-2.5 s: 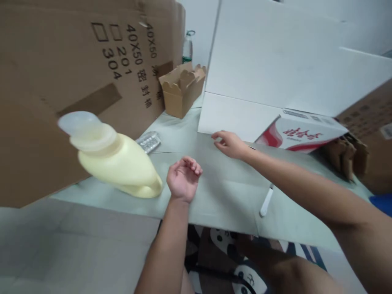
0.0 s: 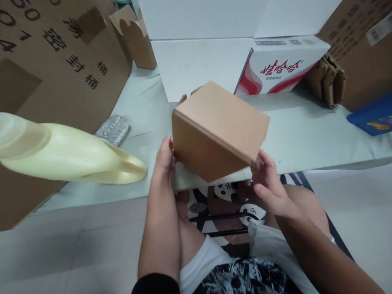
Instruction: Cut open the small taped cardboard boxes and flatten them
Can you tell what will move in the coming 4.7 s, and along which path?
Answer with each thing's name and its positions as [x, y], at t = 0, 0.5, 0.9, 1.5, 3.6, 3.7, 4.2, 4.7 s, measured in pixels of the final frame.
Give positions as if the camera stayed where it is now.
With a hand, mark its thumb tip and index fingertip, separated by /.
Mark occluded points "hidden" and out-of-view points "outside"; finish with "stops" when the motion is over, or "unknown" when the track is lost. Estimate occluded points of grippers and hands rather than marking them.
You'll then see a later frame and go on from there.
small taped cardboard box: [219, 132] [211, 121] [219, 138] [203, 145] [204, 141] [206, 141] [211, 138] [209, 138]
white utility knife: hidden hidden hidden [250, 148] [247, 181] [248, 181] [243, 175] [236, 169]
left hand: [171, 132]/[181, 138] [174, 129]/[207, 142] [195, 137]/[200, 152] [196, 141]/[198, 134] [223, 177]/[213, 144] [223, 175]/[208, 140] [219, 167]/[205, 138] [220, 165]/[210, 142]
right hand: [251, 184]/[253, 150] [231, 179]/[229, 151] [230, 168]/[226, 144] [247, 160]/[249, 151] [243, 191]/[238, 190] [244, 191]/[237, 189] [237, 184]/[233, 178] [231, 171]/[223, 170]

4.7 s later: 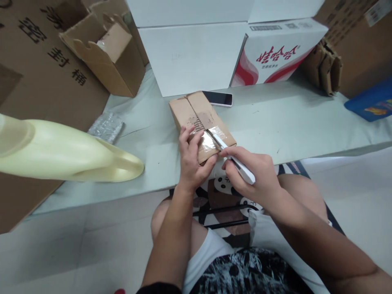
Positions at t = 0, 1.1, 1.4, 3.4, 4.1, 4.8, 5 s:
small taped cardboard box: [202, 127] [192, 126] [218, 129] [257, 94] outside hidden hidden
white utility knife: [233, 159] [254, 146] hidden hidden [248, 153] stops
left hand: [217, 157]/[205, 133] [164, 142]/[165, 124] [190, 144]/[186, 132] [155, 128]/[169, 120] [158, 122]/[170, 124] [149, 124]/[159, 124] [144, 127]/[154, 127]
right hand: [227, 162]/[219, 160] [251, 161]/[249, 149] [245, 162]/[241, 152] [283, 133]/[275, 148] unknown

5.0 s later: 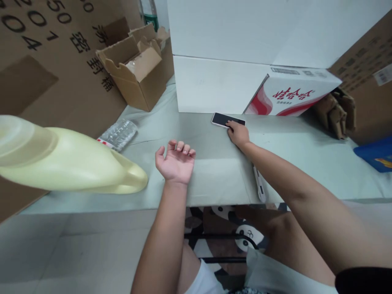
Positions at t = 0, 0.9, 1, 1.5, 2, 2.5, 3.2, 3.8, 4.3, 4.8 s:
small taped cardboard box: [136, 72] [136, 72] [136, 72] [135, 77] [200, 156] [233, 169] [246, 163] [249, 171] [256, 157] [264, 152]
left hand: [161, 144]/[171, 146] [154, 146]/[162, 135] [150, 147]/[158, 135] [145, 148]/[156, 145] [144, 148]/[143, 140] [185, 143]/[175, 128] [213, 155]/[209, 144] [231, 150]/[228, 146] [227, 162]/[231, 166] [235, 172]/[245, 177]
right hand: [230, 129]/[224, 125] [165, 137]/[154, 127] [159, 130]/[149, 118] [135, 95]/[130, 88] [242, 176]/[243, 178] [274, 195]/[272, 184] [281, 178]/[298, 166] [302, 177]/[283, 166] [330, 188]/[314, 150] [296, 186]/[290, 160]

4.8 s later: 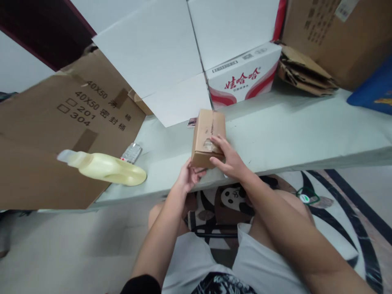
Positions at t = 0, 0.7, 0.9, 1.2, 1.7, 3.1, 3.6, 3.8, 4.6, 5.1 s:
small taped cardboard box: [208, 139] [204, 148] [206, 147] [203, 148] [206, 148] [202, 146] [204, 147] [206, 146] [209, 147] [210, 146]
white utility knife: [226, 171] [226, 171] [230, 160] [235, 159] [249, 145] [218, 166] [223, 170] [235, 170] [250, 161] [238, 171]
left hand: [194, 158]/[205, 162] [204, 134]/[206, 125] [202, 136]/[205, 125] [200, 139]/[203, 125] [205, 135]/[207, 125] [201, 136]/[201, 129] [202, 135]/[201, 132] [203, 135]/[201, 132] [201, 139]/[198, 126] [205, 133]/[201, 126]
right hand: [211, 157]/[209, 140] [223, 150]/[221, 144] [226, 157]/[231, 153] [232, 159]/[233, 145] [235, 136]/[233, 135] [212, 161]/[207, 159] [215, 163]/[212, 163] [222, 165]/[217, 165] [239, 155]/[237, 155] [228, 166]/[223, 162]

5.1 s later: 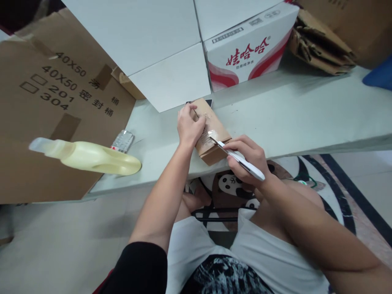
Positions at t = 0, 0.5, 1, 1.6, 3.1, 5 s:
small taped cardboard box: [208, 133] [210, 134] [208, 132] [207, 133] [209, 134] [201, 131]
white utility knife: [240, 160] [234, 162] [232, 163] [236, 158] [250, 148] [235, 136]
left hand: [202, 119]/[198, 110] [203, 120]/[197, 111] [202, 120]/[195, 110] [200, 120]/[191, 110] [203, 119]/[199, 119] [186, 151]/[182, 145]
right hand: [230, 155]/[223, 151] [225, 155]/[219, 153] [224, 156]/[217, 154] [228, 154]/[222, 152] [234, 144]/[230, 145] [218, 145]/[220, 133]

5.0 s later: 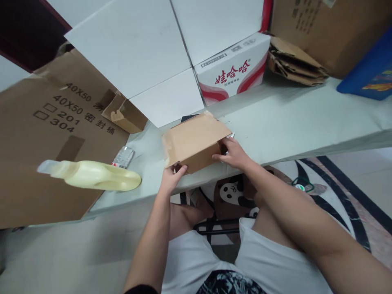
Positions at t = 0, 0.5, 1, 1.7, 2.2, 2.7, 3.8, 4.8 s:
small taped cardboard box: [196, 143] [199, 154] [185, 162] outside [272, 57] hidden hidden hidden
small taped cardboard box: [125, 114] [125, 114] [125, 114] [125, 114] [125, 114] [125, 114] [133, 136] [190, 150]
left hand: [184, 163]/[180, 157] [168, 178]/[168, 165] [146, 164]/[151, 161] [166, 148]/[171, 143] [166, 144]/[171, 141] [150, 157]/[144, 154] [127, 169]/[126, 168] [162, 143]/[167, 139]
right hand: [213, 155]/[214, 144] [228, 134]/[223, 135] [225, 139]/[230, 129] [340, 102]/[342, 113] [276, 80]/[287, 81] [193, 117]/[197, 117] [130, 133]/[130, 127] [207, 143]/[204, 137]

